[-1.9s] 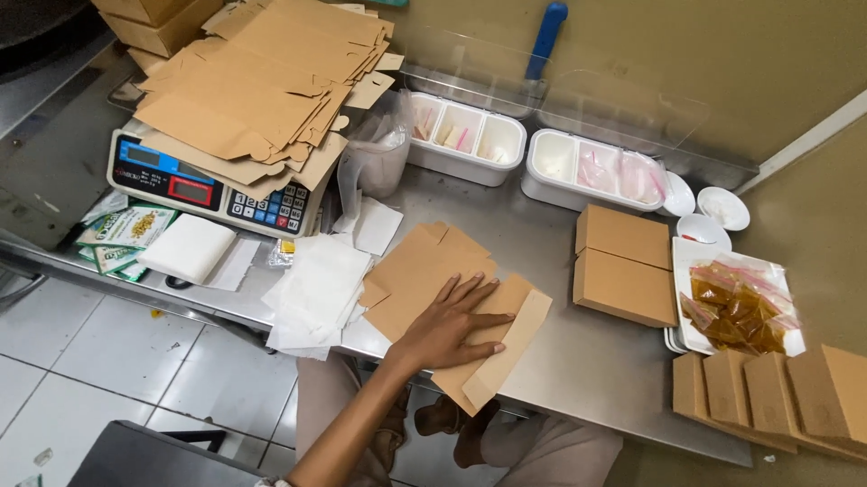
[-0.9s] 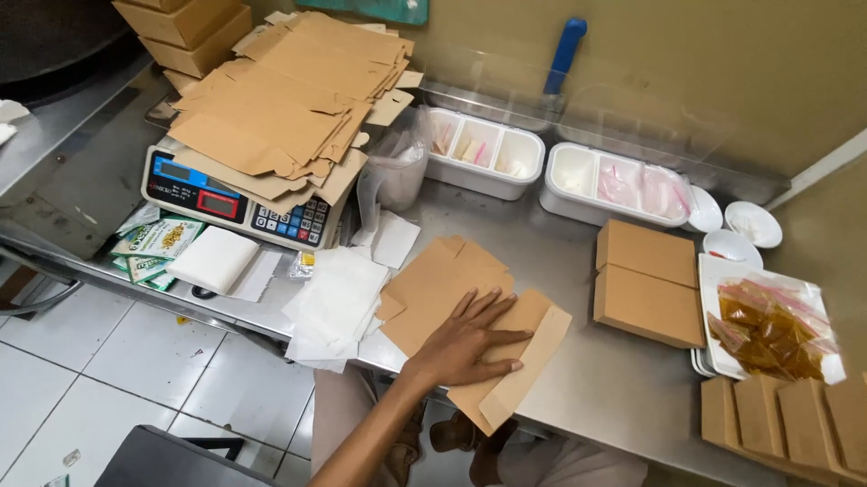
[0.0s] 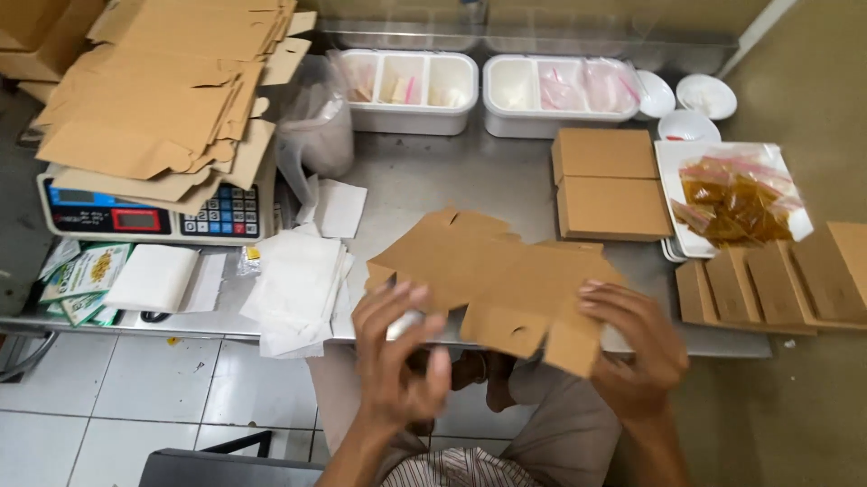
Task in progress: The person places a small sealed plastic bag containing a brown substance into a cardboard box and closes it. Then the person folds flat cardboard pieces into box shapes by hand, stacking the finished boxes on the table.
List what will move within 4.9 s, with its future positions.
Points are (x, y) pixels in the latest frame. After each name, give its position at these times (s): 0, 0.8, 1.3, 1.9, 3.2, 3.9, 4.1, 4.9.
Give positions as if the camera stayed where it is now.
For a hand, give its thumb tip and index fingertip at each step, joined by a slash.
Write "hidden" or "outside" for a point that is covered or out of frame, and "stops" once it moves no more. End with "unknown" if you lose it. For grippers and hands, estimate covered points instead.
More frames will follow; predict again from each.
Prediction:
flat brown cardboard box blank: (490, 280) (447, 291) (444, 290) (445, 257) (448, 244) (445, 240) (449, 242) (452, 242)
left hand: (438, 350)/(436, 321) (517, 338)/(511, 298) (509, 329)/(511, 299) (489, 315)/(506, 282) (534, 354)/(516, 295) (529, 354)/(510, 299) (531, 354)/(513, 298) (539, 350)/(518, 301)
right hand: (576, 320)/(584, 306) (525, 320)/(515, 306) (527, 300)/(545, 263) (537, 288)/(549, 267) (522, 297)/(528, 271) stops

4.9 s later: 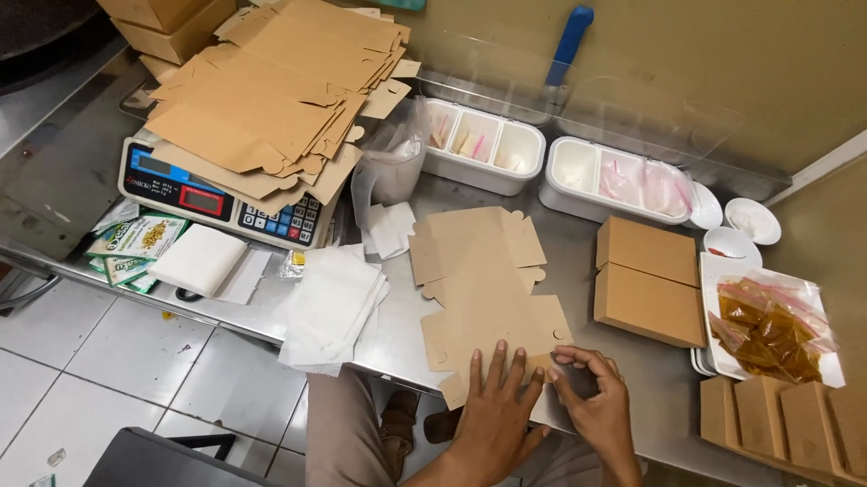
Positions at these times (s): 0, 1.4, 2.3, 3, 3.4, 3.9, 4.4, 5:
left hand: (551, 429)/(540, 373) (446, 440)/(434, 421) (476, 391)/(477, 384) (483, 389)/(475, 330) (474, 370)/(476, 328) (487, 392)/(479, 333) (480, 370)/(480, 336) (493, 390)/(483, 338)
right hand: (552, 371)/(555, 351) (552, 363)/(535, 352) (484, 371)/(524, 323) (486, 366)/(526, 323) (487, 366)/(526, 324) (489, 368)/(527, 327) stops

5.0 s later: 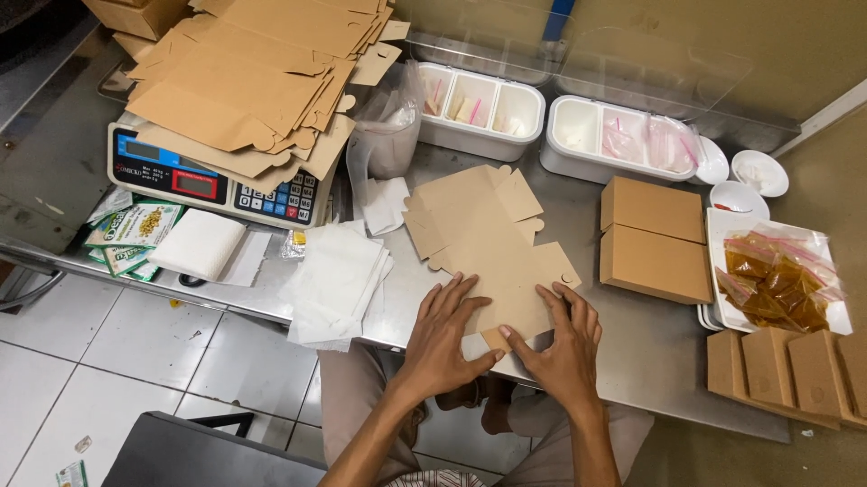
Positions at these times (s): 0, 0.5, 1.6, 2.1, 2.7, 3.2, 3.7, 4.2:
left hand: (503, 351)/(491, 302) (493, 358)/(496, 319) (476, 317)/(477, 293) (545, 350)/(546, 324) (535, 349)/(535, 332) (536, 345)/(537, 330) stops
right hand: (504, 331)/(536, 288) (545, 317)/(550, 289) (570, 318)/(581, 312) (563, 336)/(543, 316) (547, 334)/(560, 304) (540, 310)/(554, 287) (544, 331)/(547, 293) (543, 314)/(547, 290)

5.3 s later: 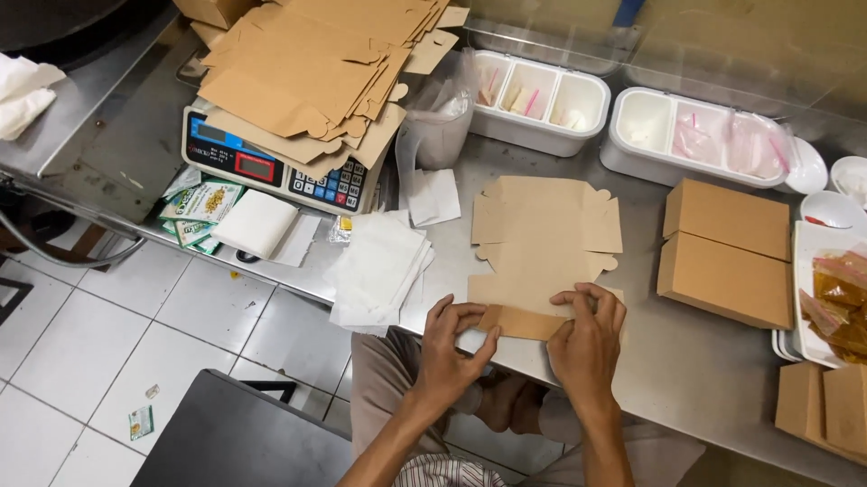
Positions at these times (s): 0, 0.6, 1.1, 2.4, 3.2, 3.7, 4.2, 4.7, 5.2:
left hand: (499, 330)/(482, 314) (492, 326)/(498, 321) (492, 311)/(500, 283) (492, 310)/(498, 306) (496, 330)/(500, 299) (494, 318)/(498, 306) (524, 337)/(506, 297) (491, 340)/(514, 325) (494, 332)/(531, 312)
right hand: (580, 327)/(556, 303) (518, 319)/(547, 296) (512, 321)/(539, 292) (516, 316)/(537, 288) (516, 316)/(538, 288) (519, 316)/(539, 290) (562, 315)/(570, 297) (621, 338)/(616, 321) (611, 350)/(594, 335)

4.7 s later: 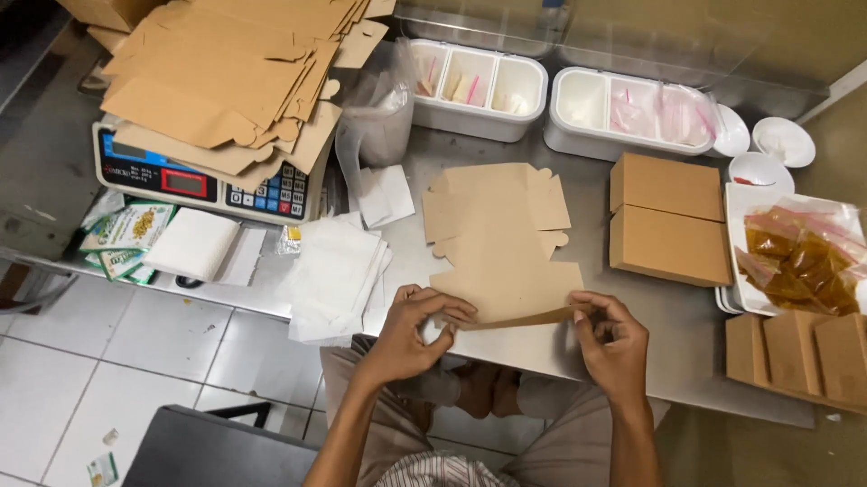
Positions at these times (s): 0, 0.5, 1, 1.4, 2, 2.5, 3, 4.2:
left hand: (454, 333)/(475, 315) (456, 325)/(490, 300) (483, 351)/(491, 304) (490, 344)/(495, 315) (483, 358)/(479, 310) (513, 341)/(515, 298) (522, 343)/(512, 301) (524, 352)/(514, 303)
right hand: (579, 313)/(573, 297) (571, 326)/(553, 314) (578, 343)/(552, 327) (570, 317)/(576, 301) (557, 291)/(544, 298) (537, 318)/(523, 310) (539, 296)/(546, 294) (536, 313)/(550, 288)

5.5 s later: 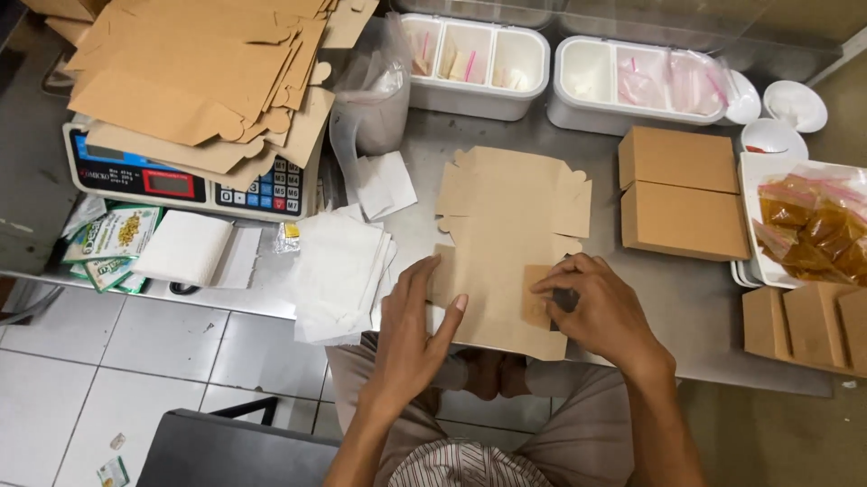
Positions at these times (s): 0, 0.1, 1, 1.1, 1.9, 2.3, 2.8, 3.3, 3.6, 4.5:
flat brown cardboard box blank: (507, 248) (506, 247) (513, 238) (513, 237) (512, 238) (513, 239) (512, 240) (515, 240) (519, 243) (550, 276)
left hand: (462, 300)/(437, 260) (468, 308)/(449, 264) (469, 271)/(474, 233) (469, 284)/(478, 238) (463, 266)/(473, 234) (468, 291)/(478, 239) (471, 306)/(477, 248) (473, 303)/(480, 258) (473, 321)/(483, 257) (450, 288)/(441, 259)
right hand: (547, 307)/(538, 294) (538, 301)/(533, 292) (499, 292)/(538, 276) (500, 292)/(538, 276) (490, 293)/(533, 275) (491, 293)/(532, 275) (493, 296)/(531, 276) (496, 297)/(534, 274) (563, 281)/(543, 273) (660, 319)/(646, 298)

